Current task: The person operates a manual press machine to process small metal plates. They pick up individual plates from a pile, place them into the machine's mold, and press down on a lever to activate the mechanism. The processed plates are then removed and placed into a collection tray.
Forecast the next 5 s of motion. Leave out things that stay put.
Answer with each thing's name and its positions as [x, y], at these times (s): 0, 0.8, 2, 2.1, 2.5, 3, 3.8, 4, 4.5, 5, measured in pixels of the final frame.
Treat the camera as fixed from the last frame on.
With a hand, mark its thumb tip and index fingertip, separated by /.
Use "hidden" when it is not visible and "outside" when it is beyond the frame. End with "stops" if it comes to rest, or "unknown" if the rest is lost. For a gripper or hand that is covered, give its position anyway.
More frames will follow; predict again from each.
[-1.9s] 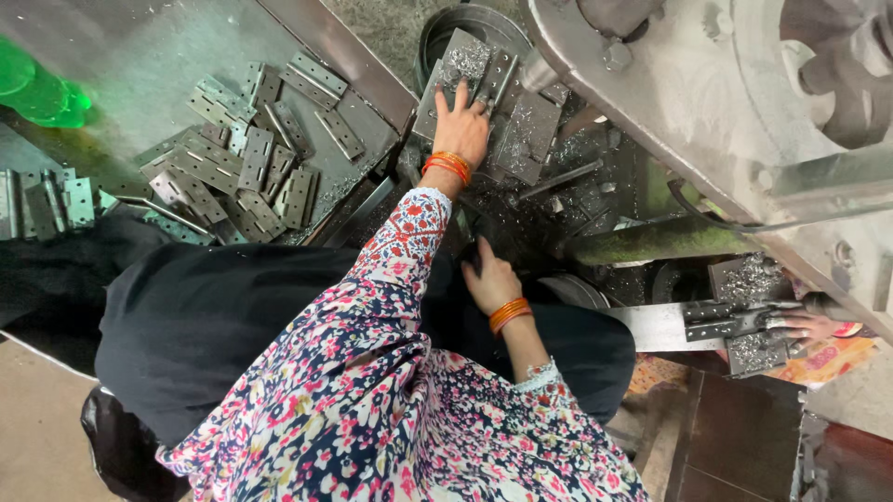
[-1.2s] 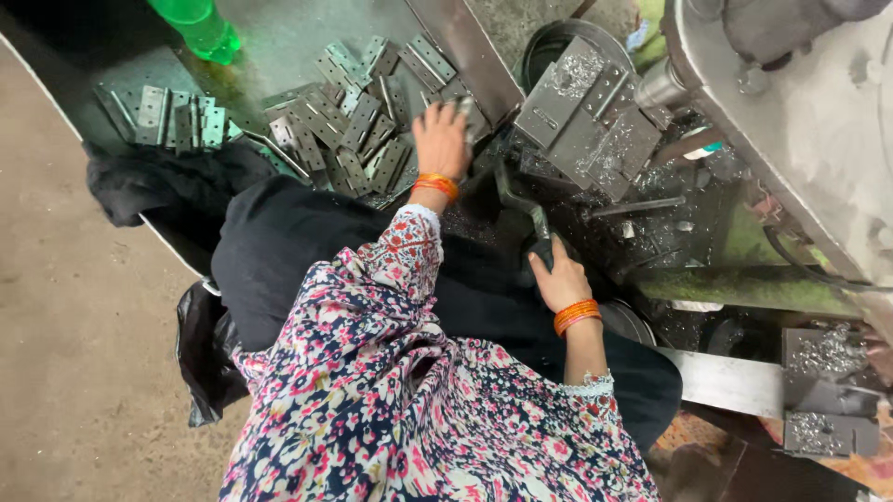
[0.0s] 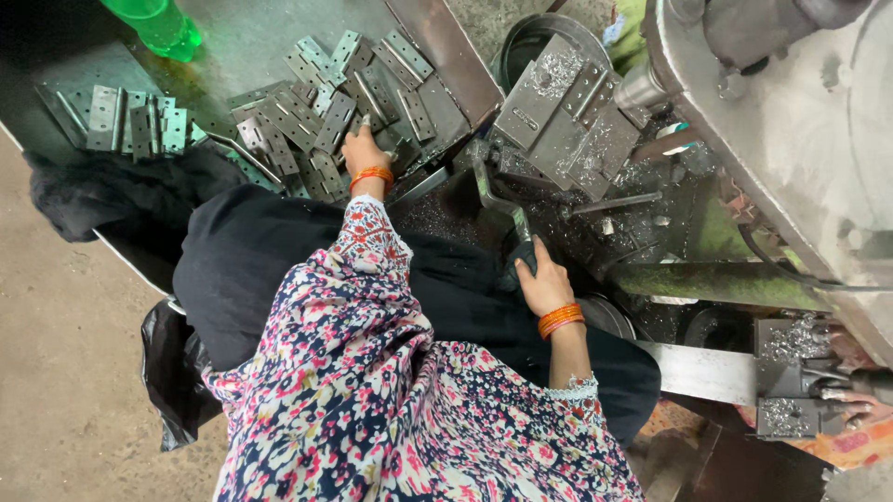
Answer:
bent metal lever with black grip: [519, 219] [529, 236] [531, 221] [529, 219] [511, 236] [508, 242] [510, 243] [520, 229] [515, 241] [529, 239]
steel hinge plate: [389, 144] [573, 139] [565, 125] [566, 124] [570, 119] [574, 115] [583, 110] [583, 107] [595, 98] [557, 162]
left hand: [386, 155]/[366, 121] [554, 192]/[571, 165] [551, 168]/[543, 157] [551, 165]/[545, 155] [549, 156]/[555, 142] [548, 149]/[548, 138] [555, 148]/[560, 131] [556, 144]/[558, 129] [567, 138]/[569, 119] [526, 204]/[532, 187]
right hand: [518, 262]/[536, 235] [523, 269]/[545, 242] [524, 255]/[546, 229] [524, 260]/[547, 234] [498, 284]/[524, 253] [494, 285]/[520, 255] [500, 285]/[525, 258] [518, 267]/[538, 245] [508, 281]/[531, 256] [523, 275]/[544, 250]

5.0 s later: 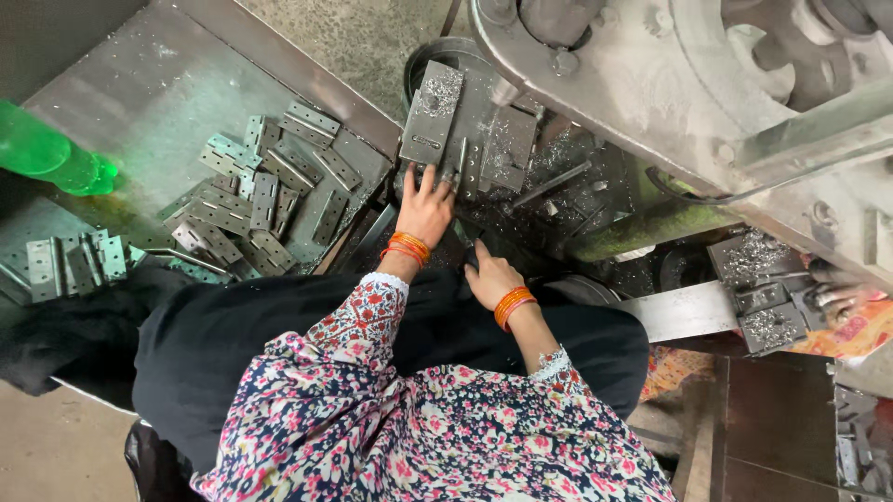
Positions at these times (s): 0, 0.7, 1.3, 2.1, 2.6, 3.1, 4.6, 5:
steel hinge plate: [462, 158] [484, 170] [467, 149] [465, 127] [465, 128] [469, 116] [480, 98] [476, 101]
left hand: [448, 203]/[449, 186] [454, 185]/[457, 175] [455, 185]/[452, 173] [456, 166]/[452, 160] [457, 164]/[455, 149] [459, 152]/[459, 139] [464, 138]/[466, 125] [348, 205]/[326, 189]
right hand: [466, 267]/[480, 239] [510, 180]/[514, 164] [477, 207]/[476, 176] [466, 268]/[481, 232] [457, 285]/[473, 249] [456, 290]/[473, 256] [458, 294]/[473, 259] [461, 284]/[475, 247]

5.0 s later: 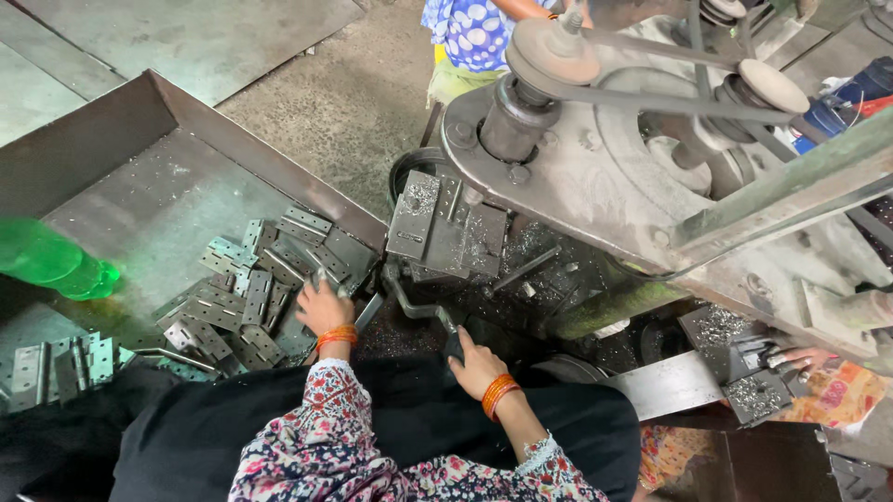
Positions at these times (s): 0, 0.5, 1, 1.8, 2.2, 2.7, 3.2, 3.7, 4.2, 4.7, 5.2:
bent metal lever with black grip: [442, 317] [442, 314] [442, 313] [443, 315] [441, 313] [440, 312] [442, 312] [441, 314] [399, 297] stops
steel hinge plate: [296, 323] [321, 292] [314, 291] [317, 293] [314, 292] [313, 293] [313, 288] [328, 266] [436, 270] stops
left hand: [342, 291]/[322, 278] [333, 318]/[320, 302] [323, 311]/[316, 297] [316, 317]/[307, 303] [316, 319]/[307, 303] [311, 315]/[305, 301] [316, 314]/[309, 297] [339, 274]/[316, 259] [445, 289]/[427, 264] stops
right hand: [450, 360]/[461, 324] [451, 357]/[462, 322] [450, 356]/[462, 321] [452, 358]/[462, 323] [451, 357]/[461, 321] [451, 356]/[461, 320] [451, 355]/[461, 319] [445, 354]/[460, 319] [446, 309]/[457, 278] [460, 298]/[458, 282] [457, 298]/[455, 281]

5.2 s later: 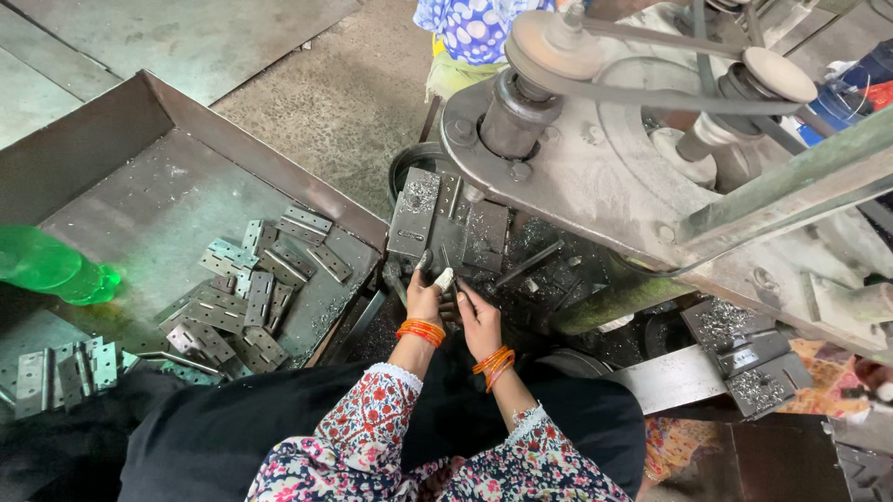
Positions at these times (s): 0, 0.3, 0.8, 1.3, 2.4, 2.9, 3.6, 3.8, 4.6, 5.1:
steel hinge plate: [444, 268] [443, 271] [469, 274] [573, 316] [569, 254] [496, 326] [529, 380] [540, 391] [561, 433] [548, 439]
left hand: [443, 281]/[436, 260] [445, 279]/[435, 256] [470, 300]/[451, 268] [501, 311]/[491, 271] [459, 312]/[456, 287] [492, 330]/[488, 295] [516, 383]/[521, 346] [522, 400]/[532, 358] [567, 445]/[561, 393] [541, 450]/[542, 410]
right hand: [460, 295]/[457, 279] [458, 298]/[458, 277] [473, 322]/[484, 295] [566, 348]/[558, 320] [555, 278]/[561, 255] [496, 364]/[492, 338] [539, 422]/[546, 395] [548, 440]/[555, 413] [565, 480]/[578, 456] [555, 479]/[568, 453]

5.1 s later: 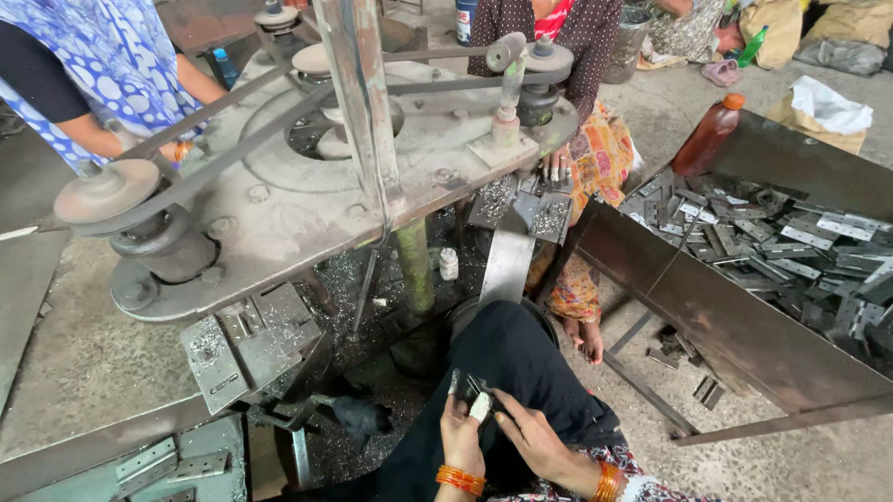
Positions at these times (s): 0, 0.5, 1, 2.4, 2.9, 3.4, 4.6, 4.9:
steel hinge plate: [477, 392] [460, 375] [432, 364] [441, 370] [441, 305] [399, 255] [695, 380] [678, 388]
left hand: [483, 403]/[464, 376] [462, 390]/[442, 354] [445, 372]/[431, 355] [445, 378]/[419, 356] [414, 364]/[384, 339] [388, 360]/[360, 338] [356, 368]/[333, 351] [359, 371]/[336, 354]
right hand: [498, 414]/[492, 387] [474, 398]/[464, 368] [450, 383]/[443, 357] [454, 383]/[446, 367] [449, 325]/[441, 299] [386, 275]/[379, 268] [669, 423]/[683, 349] [659, 424]/[678, 352]

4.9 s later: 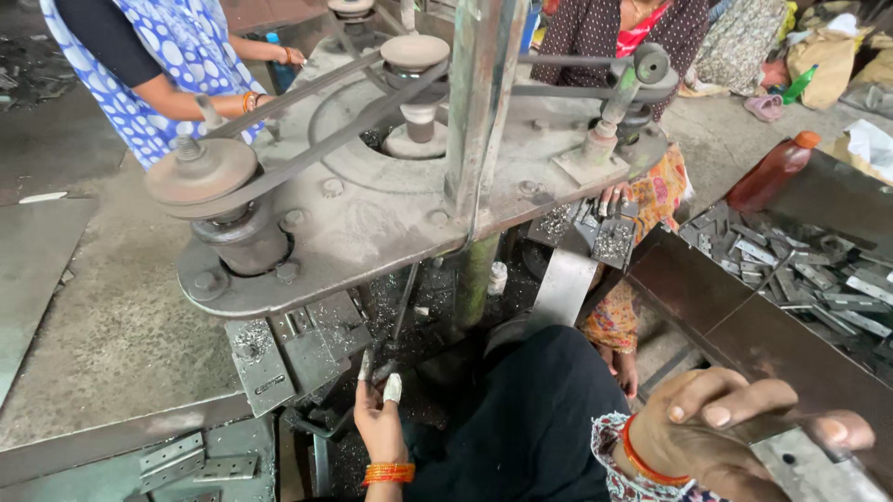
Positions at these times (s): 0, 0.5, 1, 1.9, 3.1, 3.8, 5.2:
steel hinge plate: [812, 467] [479, 363] [431, 378] [440, 386] [445, 380] [456, 377] [475, 406]
left hand: [395, 379]/[371, 358] [412, 383]/[398, 353] [427, 379]/[418, 361] [431, 379]/[433, 364] [440, 383]/[440, 361] [446, 375]/[448, 359] [464, 397]/[468, 383]
right hand: outside/[813, 425] [491, 399]/[482, 355] [448, 401]/[448, 376] [458, 392]/[449, 380] [465, 392]/[474, 401] [475, 381]/[475, 398] [493, 417]/[486, 418]

